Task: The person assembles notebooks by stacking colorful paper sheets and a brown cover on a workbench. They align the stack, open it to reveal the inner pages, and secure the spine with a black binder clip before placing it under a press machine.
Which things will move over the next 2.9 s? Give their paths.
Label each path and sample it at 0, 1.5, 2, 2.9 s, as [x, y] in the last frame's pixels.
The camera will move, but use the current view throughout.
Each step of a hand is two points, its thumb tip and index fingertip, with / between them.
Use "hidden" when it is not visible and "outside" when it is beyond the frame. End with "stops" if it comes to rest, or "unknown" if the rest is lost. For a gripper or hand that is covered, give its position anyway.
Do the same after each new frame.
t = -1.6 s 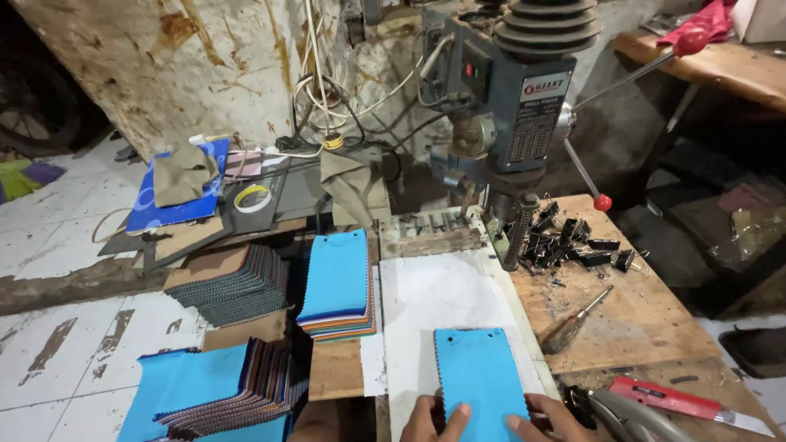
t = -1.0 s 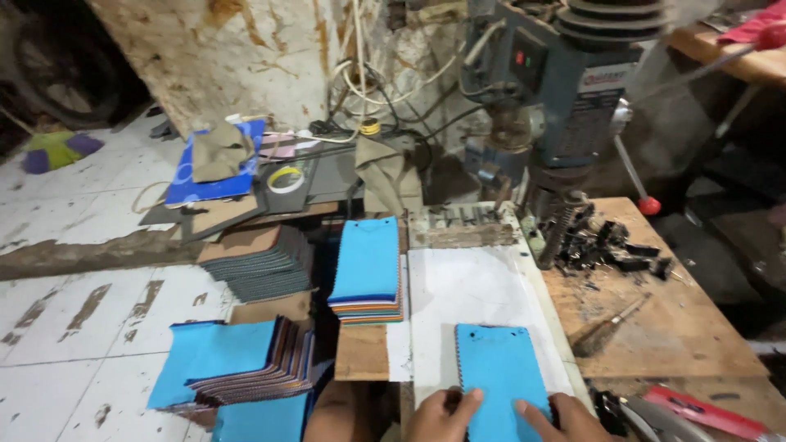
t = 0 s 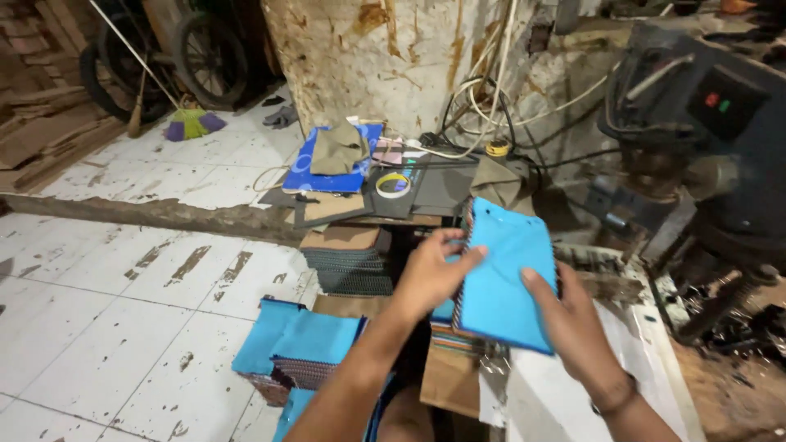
blue-topped swatch stack with punched holes: [506, 276] [480, 271] stops
black binder clip: [494, 351] [469, 326] [472, 326] [606, 391]
left hand: [484, 254]/[466, 241] [489, 277]/[472, 254] stops
right hand: [530, 271]/[537, 260] [470, 331]/[461, 356] [463, 316]/[444, 350] [598, 417]/[607, 422]

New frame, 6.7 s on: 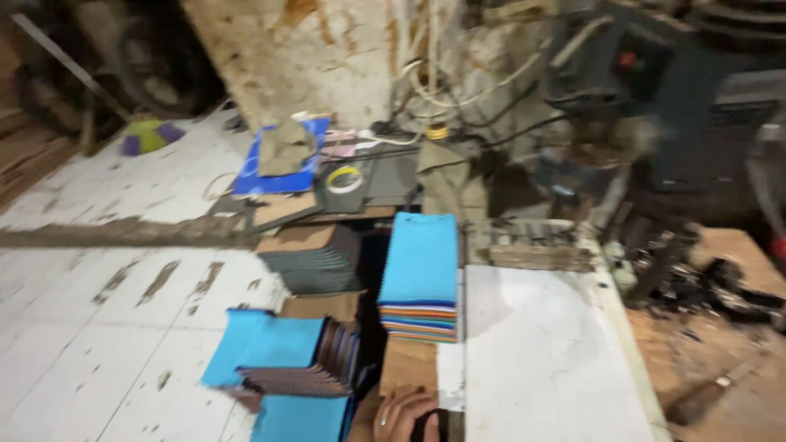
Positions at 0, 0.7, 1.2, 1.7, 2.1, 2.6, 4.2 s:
brown-topped swatch stack: [322, 307] [322, 307] [322, 307] [322, 307] [321, 307] [304, 305] [584, 426]
left hand: [430, 410]/[435, 402] [351, 435]/[354, 427] outside/[267, 441] [274, 429]/[282, 428] [277, 436]/[286, 435] [284, 438]/[290, 434] outside/[574, 429]

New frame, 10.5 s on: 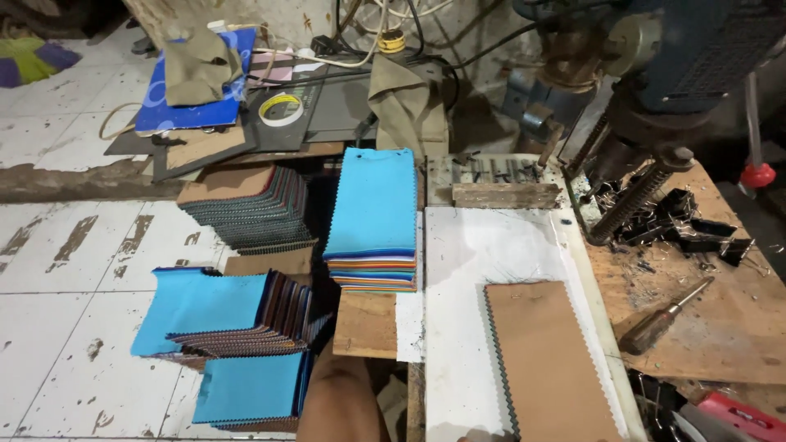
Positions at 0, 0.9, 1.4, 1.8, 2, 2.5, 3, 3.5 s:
brown-topped swatch stack: [549, 362] [565, 360] [549, 375] [528, 349] [530, 339] [532, 347] [534, 359] [554, 370]
grey plier stapler: [700, 430] [654, 373] [529, 318] [511, 307] [511, 306] [514, 308] [570, 349] [725, 420]

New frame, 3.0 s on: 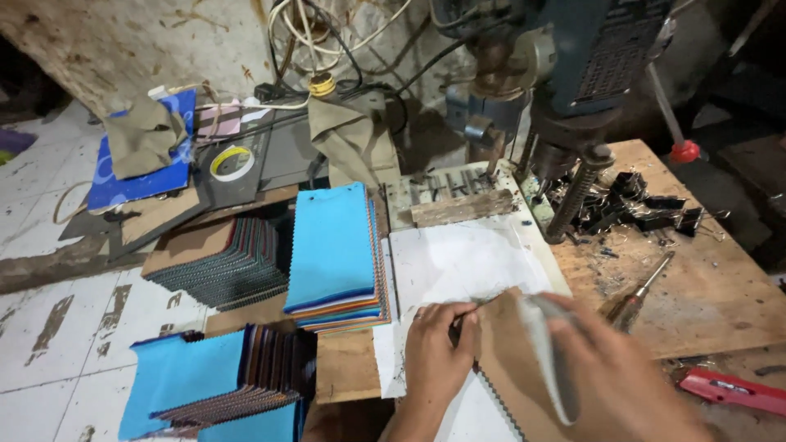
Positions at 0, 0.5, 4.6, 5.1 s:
brown-topped swatch stack: [522, 368] [543, 377] [486, 367] [486, 367]
grey plier stapler: [549, 356] [721, 393] [726, 411] [726, 411]
blue-topped swatch stack without holes: hidden hidden outside [535, 354]
left hand: [471, 317]/[474, 308] [470, 318]/[470, 303] outside [511, 269]/[495, 256]
right hand: [558, 325]/[541, 298] [713, 390]/[708, 363] unknown

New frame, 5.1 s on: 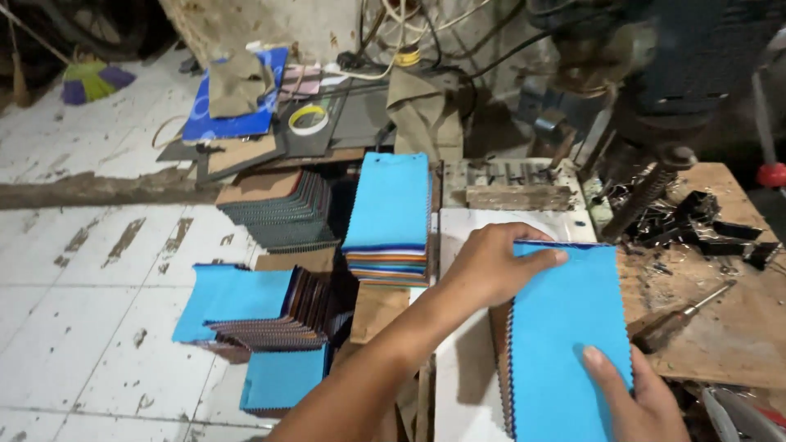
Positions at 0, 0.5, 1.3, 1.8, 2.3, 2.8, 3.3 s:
blue-topped swatch stack without holes: [569, 344] [553, 355] stops
left hand: [564, 256]/[547, 245] [536, 275]/[524, 269] [524, 280]/[527, 269] [519, 277]/[523, 276] [519, 276]/[520, 277] [528, 325]/[508, 284] [521, 364]/[486, 329]
right hand: [592, 339]/[599, 340] [562, 337]/[598, 355] [584, 370]/[613, 402] [589, 370]/[606, 396] [596, 383]/[601, 393] [620, 414]/[621, 400] [612, 410]/[610, 393]

